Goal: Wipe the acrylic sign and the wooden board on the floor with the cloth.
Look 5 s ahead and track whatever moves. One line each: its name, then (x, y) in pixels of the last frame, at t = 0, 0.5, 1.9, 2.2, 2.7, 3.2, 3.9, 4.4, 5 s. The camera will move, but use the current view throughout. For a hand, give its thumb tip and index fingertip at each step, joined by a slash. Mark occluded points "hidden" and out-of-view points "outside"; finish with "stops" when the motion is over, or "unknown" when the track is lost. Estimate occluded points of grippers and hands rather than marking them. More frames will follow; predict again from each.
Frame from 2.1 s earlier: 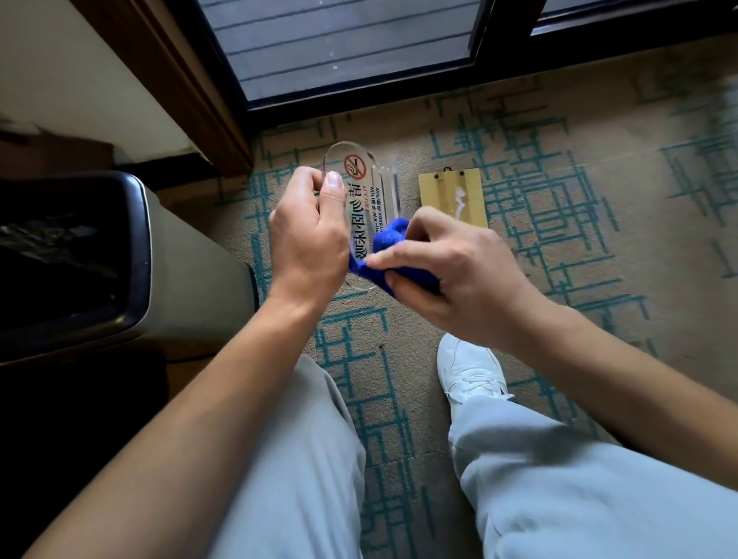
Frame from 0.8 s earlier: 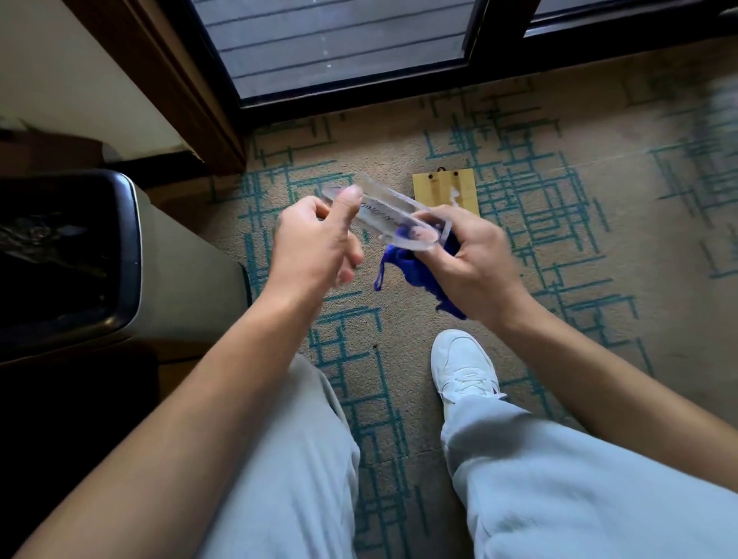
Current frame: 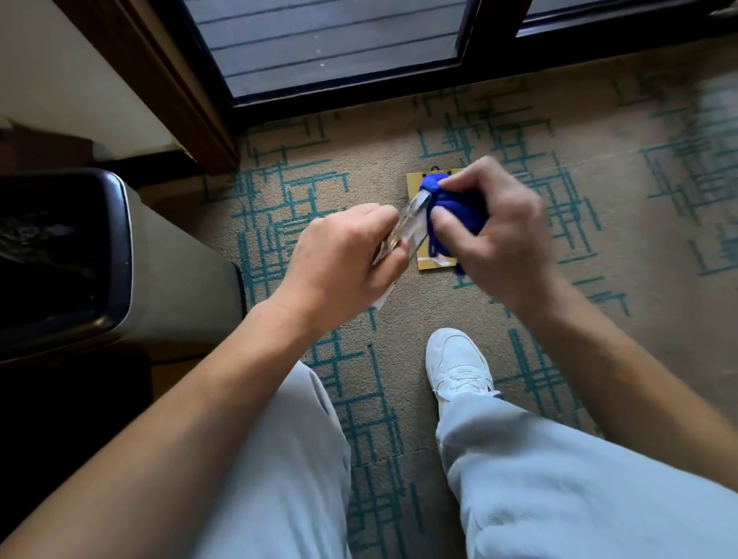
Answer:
clear acrylic no-smoking sign: (399, 242) (386, 241) (379, 251) (396, 226) (356, 186) (337, 182) (356, 174) (356, 167) (361, 161)
blue cloth: (454, 214) (420, 259) (491, 214) (441, 228) (459, 232) (423, 267) (445, 238) (431, 234) (453, 259)
left hand: (406, 238)/(380, 247) (389, 214)/(367, 239) (378, 210)/(365, 236) (384, 186)/(382, 203) (334, 162)/(327, 169) (319, 167)/(309, 172) (340, 152)/(332, 155) (343, 153)/(332, 157) (341, 156)/(330, 161)
right hand: (440, 207)/(450, 189) (405, 272)/(403, 253) (497, 181)/(474, 177) (442, 217)/(444, 191) (453, 222)/(452, 198) (419, 234)/(400, 215) (428, 219)/(420, 193) (415, 210)/(420, 192) (438, 218)/(434, 221)

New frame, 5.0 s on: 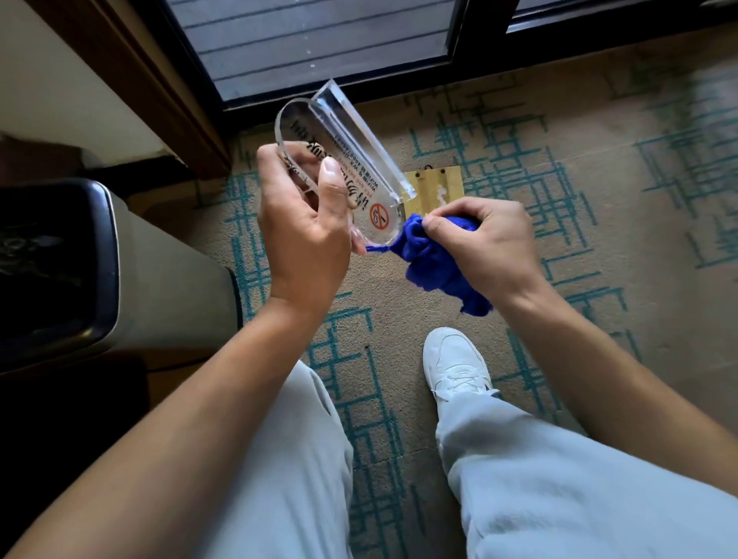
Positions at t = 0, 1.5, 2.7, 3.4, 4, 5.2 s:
clear acrylic no-smoking sign: (345, 165) (354, 260) stops
blue cloth: (444, 260) (532, 265) (581, 177) (420, 189) (422, 158) (456, 258)
wooden clipboard: (436, 201) (436, 201) (457, 216) (425, 242) (431, 234) (387, 218)
left hand: (325, 159)/(314, 165) (387, 204)/(368, 202) (402, 156)/(426, 161) (361, 171)/(432, 182) (361, 176)/(422, 181) (323, 166)/(383, 175)
right hand: (428, 219)/(424, 222) (531, 248)/(537, 231) (580, 171)/(593, 136) (421, 197)/(422, 155) (438, 172)/(426, 130) (451, 255)/(441, 217)

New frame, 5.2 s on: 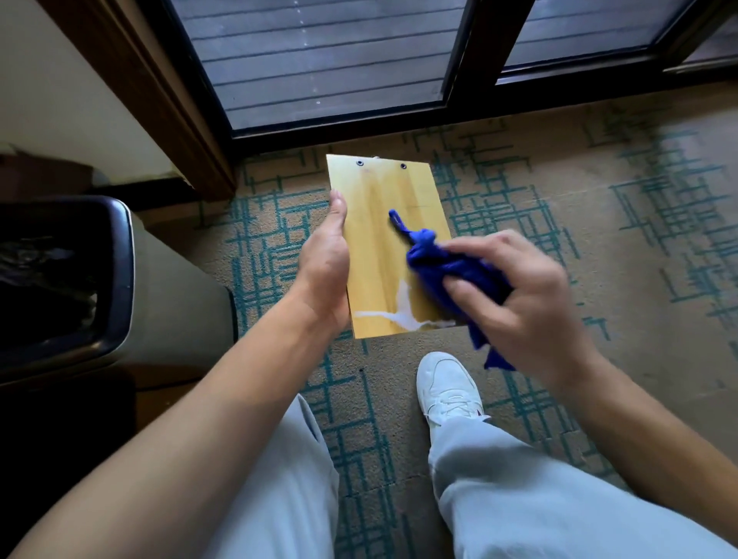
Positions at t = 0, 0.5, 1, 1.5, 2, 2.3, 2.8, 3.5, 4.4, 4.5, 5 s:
blue cloth: (457, 282) (415, 269) (483, 255) (492, 221) (422, 285) (483, 211) (485, 241) (547, 282) (533, 296) (532, 294) (524, 286)
wooden clipboard: (392, 244) (363, 221) (376, 214) (390, 212) (354, 195) (375, 212) (407, 243) (458, 261) (426, 288) (427, 283) (428, 280)
left hand: (335, 195)/(388, 205) (309, 205)/(357, 196) (321, 199)/(354, 194) (376, 223)/(379, 226) (350, 218)/(351, 224) (359, 224)/(362, 225) (382, 237)/(394, 248) (416, 269)/(427, 245) (402, 288)/(404, 289) (402, 282)/(404, 284) (405, 292)/(399, 267)
right hand: (452, 280)/(444, 245) (420, 270)/(407, 241) (461, 229)/(466, 206) (487, 218)/(491, 198) (418, 282)/(413, 263) (484, 198)/(487, 184) (477, 235)/(483, 220) (505, 254)/(512, 245) (520, 278)/(526, 275) (519, 277)/(525, 273) (507, 274)/(518, 265)

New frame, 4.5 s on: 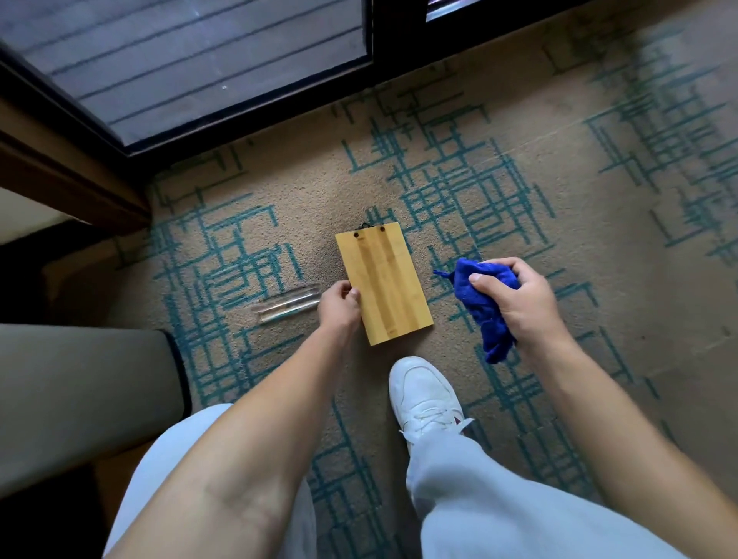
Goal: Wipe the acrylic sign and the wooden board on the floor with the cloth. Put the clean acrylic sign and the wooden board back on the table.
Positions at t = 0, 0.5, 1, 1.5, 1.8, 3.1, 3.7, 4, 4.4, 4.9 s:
blue cloth: (484, 303) (477, 295) (418, 269) outside hidden hidden hidden hidden hidden hidden
left hand: (354, 289)/(358, 288) (359, 299)/(349, 270) (362, 250)/(364, 236) unknown
right hand: (472, 277)/(480, 269) (459, 274)/(470, 261) (401, 246)/(391, 238) unknown

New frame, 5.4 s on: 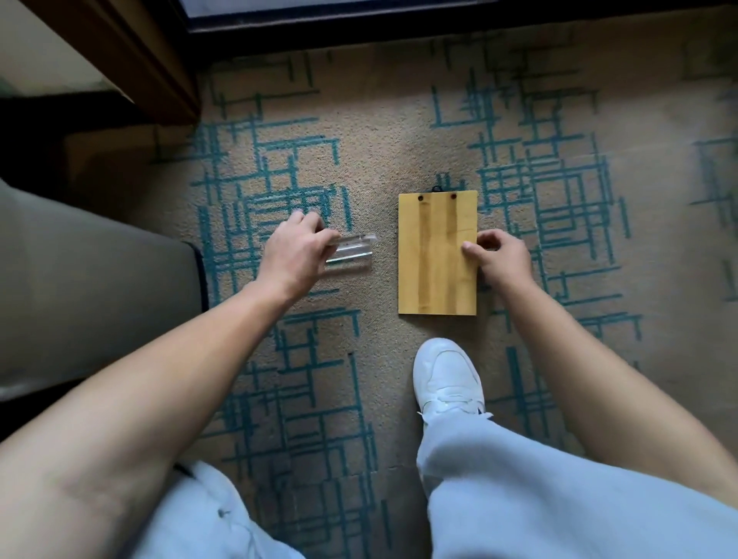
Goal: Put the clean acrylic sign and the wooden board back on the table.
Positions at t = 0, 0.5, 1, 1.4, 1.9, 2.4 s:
clear acrylic no-smoking sign: (341, 254) (338, 173) hidden hidden hidden hidden
wooden clipboard: (438, 252) (465, 185) hidden hidden hidden hidden
left hand: (335, 247)/(330, 237) (317, 171)/(315, 157) unknown
right hand: (463, 244)/(472, 243) (500, 152)/(502, 151) unknown

